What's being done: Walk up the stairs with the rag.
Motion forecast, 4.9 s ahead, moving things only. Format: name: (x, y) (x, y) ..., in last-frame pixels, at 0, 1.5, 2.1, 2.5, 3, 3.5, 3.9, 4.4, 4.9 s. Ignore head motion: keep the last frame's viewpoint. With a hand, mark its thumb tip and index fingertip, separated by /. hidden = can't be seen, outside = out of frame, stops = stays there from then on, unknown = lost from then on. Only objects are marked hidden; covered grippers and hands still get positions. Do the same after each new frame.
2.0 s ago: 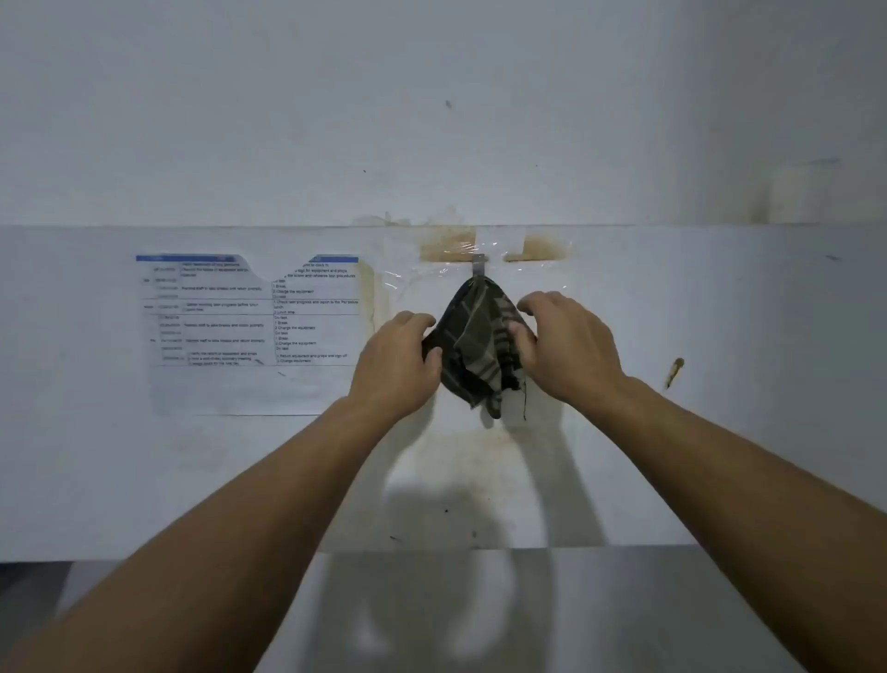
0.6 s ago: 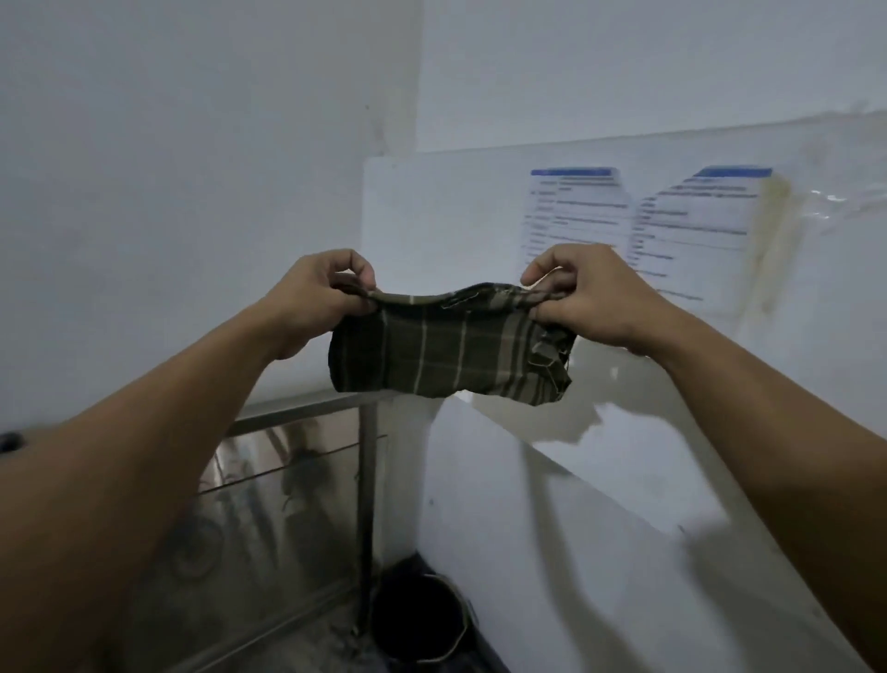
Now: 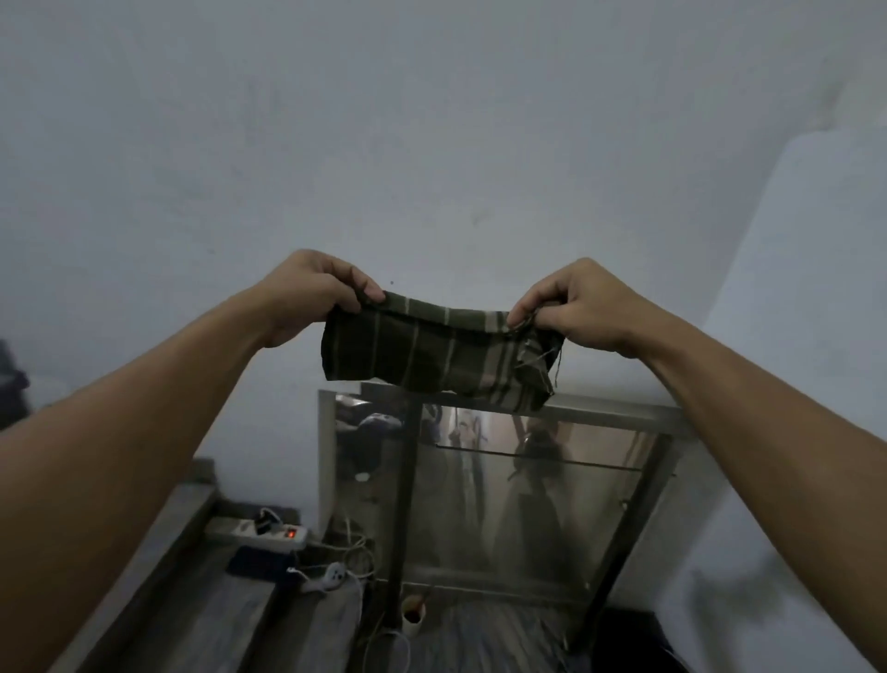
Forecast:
green plaid rag: (441, 352) outside outside hidden hidden hidden hidden hidden hidden
left hand: (358, 303)/(375, 304) outside unknown
right hand: (543, 320)/(511, 325) outside outside unknown

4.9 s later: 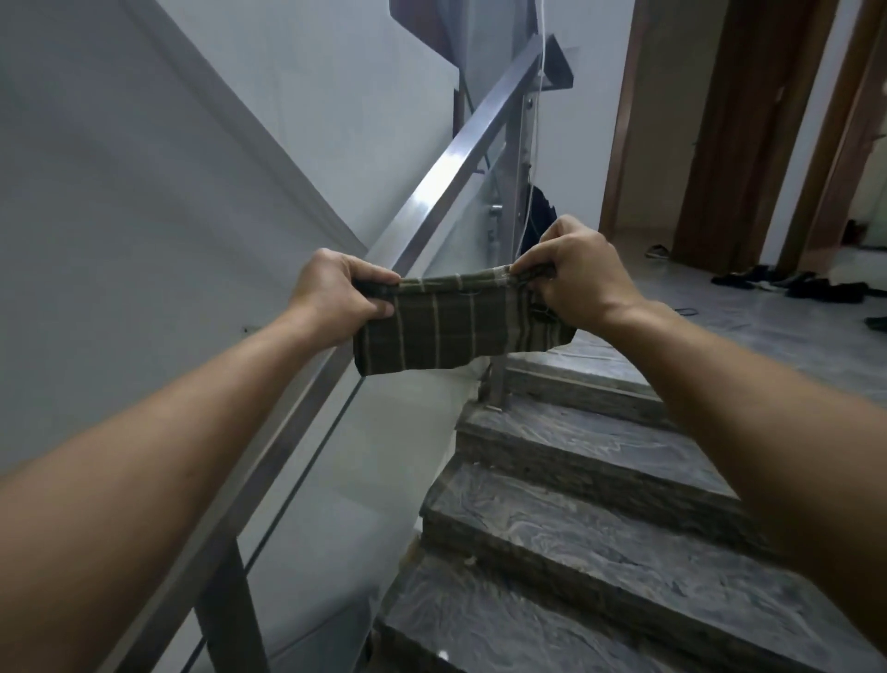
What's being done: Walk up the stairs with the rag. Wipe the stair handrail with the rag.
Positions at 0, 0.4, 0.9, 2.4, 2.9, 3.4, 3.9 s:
green plaid rag: (460, 322) (452, 235) (460, 172) (427, 202) (391, 253) (342, 326) (258, 441)
left hand: (392, 307)/(395, 277) (402, 221)/(400, 199) (425, 161)/(419, 145) (427, 223)/(399, 200) (387, 282)/(356, 256) (338, 352)/(299, 330) (260, 494)/(203, 442)
right hand: (529, 281)/(513, 268) (505, 196)/(495, 191) (502, 137)/(490, 134) (444, 184)/(421, 168) (408, 235)/(382, 218) (364, 309)/(328, 286) (289, 418)/(246, 387)

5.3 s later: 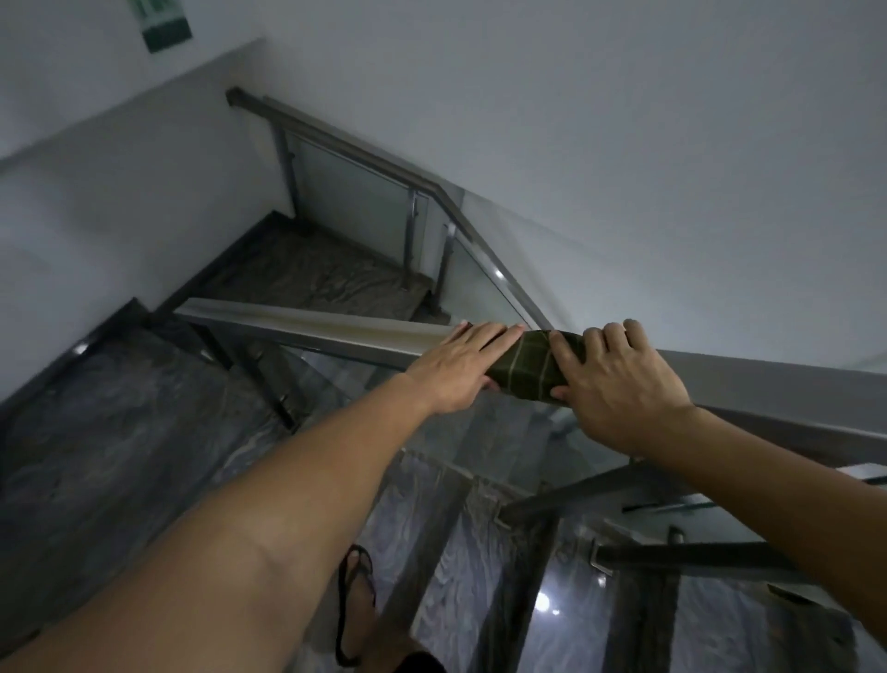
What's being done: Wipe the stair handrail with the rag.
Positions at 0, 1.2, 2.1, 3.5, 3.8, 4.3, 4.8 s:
green plaid rag: (531, 365) (277, 325) (205, 312) (187, 308) (183, 308) (187, 309) (189, 312)
left hand: (492, 378)/(521, 318) (269, 338)/(278, 298) (201, 323)/(207, 292) (173, 312)/(198, 297) (179, 310)/(196, 299) (185, 312)/(203, 305) (208, 317)/(198, 301)
right hand: (551, 387)/(560, 330) (270, 333)/(284, 303) (198, 320)/(208, 295) (182, 315)/(206, 301) (178, 314)/(192, 299) (175, 314)/(184, 304) (179, 313)/(176, 314)

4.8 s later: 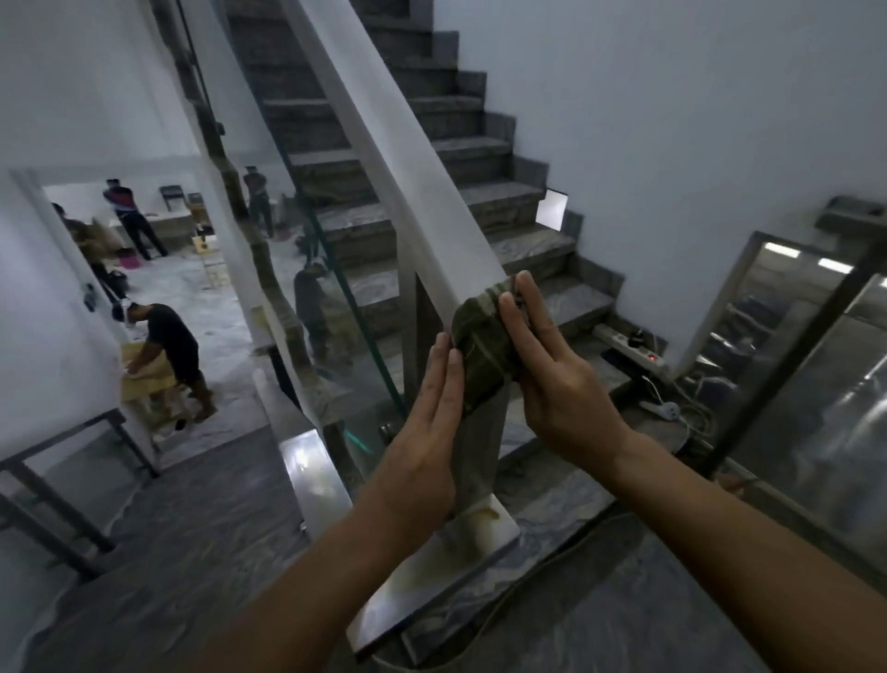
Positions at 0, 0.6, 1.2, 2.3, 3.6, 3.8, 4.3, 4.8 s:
green plaid rag: (484, 346) (458, 512) (425, 567) (405, 571) (352, 551) (347, 538) (335, 507) (325, 479)
left hand: (453, 431)/(451, 347) (406, 585)/(434, 504) (387, 613)/(403, 534) (365, 583)/(393, 538) (341, 522)/(335, 483) (339, 514)/(334, 470) (334, 487)/(333, 441) (317, 457)/(324, 421)
right hand: (512, 350)/(510, 294) (499, 536)/(481, 469) (452, 584)/(451, 526) (448, 590)/(432, 535) (355, 657)/(370, 573) (311, 668)/(342, 575) (294, 628)/(324, 544) (289, 575)/(314, 503)

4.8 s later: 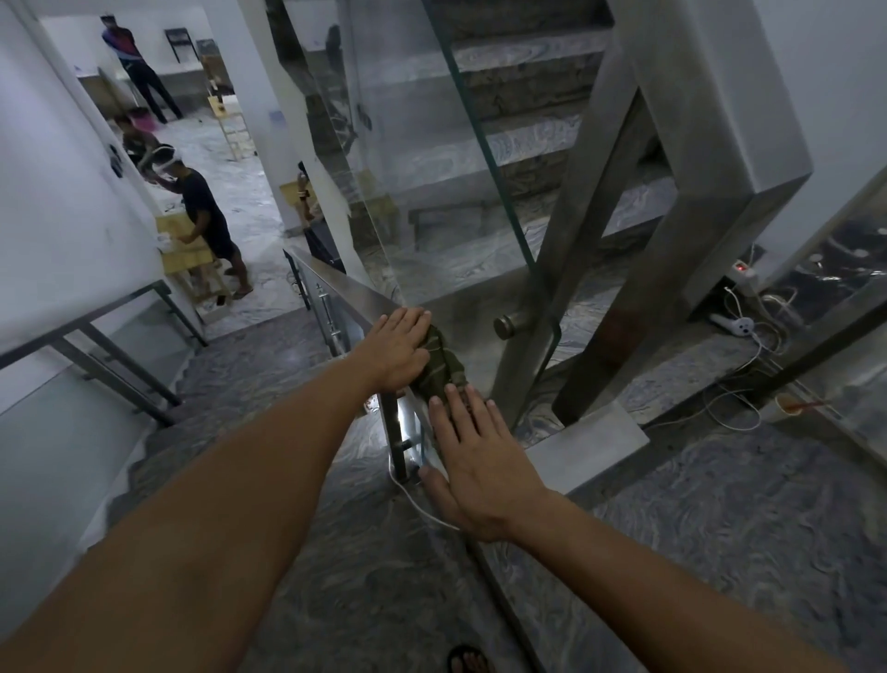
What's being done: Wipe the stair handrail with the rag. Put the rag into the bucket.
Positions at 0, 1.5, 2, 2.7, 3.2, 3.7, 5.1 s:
green plaid rag: (439, 369) (518, 466) (571, 458) (669, 438) (752, 471) outside outside
left hand: (424, 345)/(426, 308) (494, 453)/(502, 406) (550, 500)/(539, 437) (654, 496)/(649, 422) (698, 457)/(708, 445) (874, 435)/(876, 443) outside
right hand: (421, 460)/(435, 393) (561, 541)/(540, 491) (624, 496)/(600, 458) (706, 468)/(701, 449) (814, 497)/(788, 480) outside outside

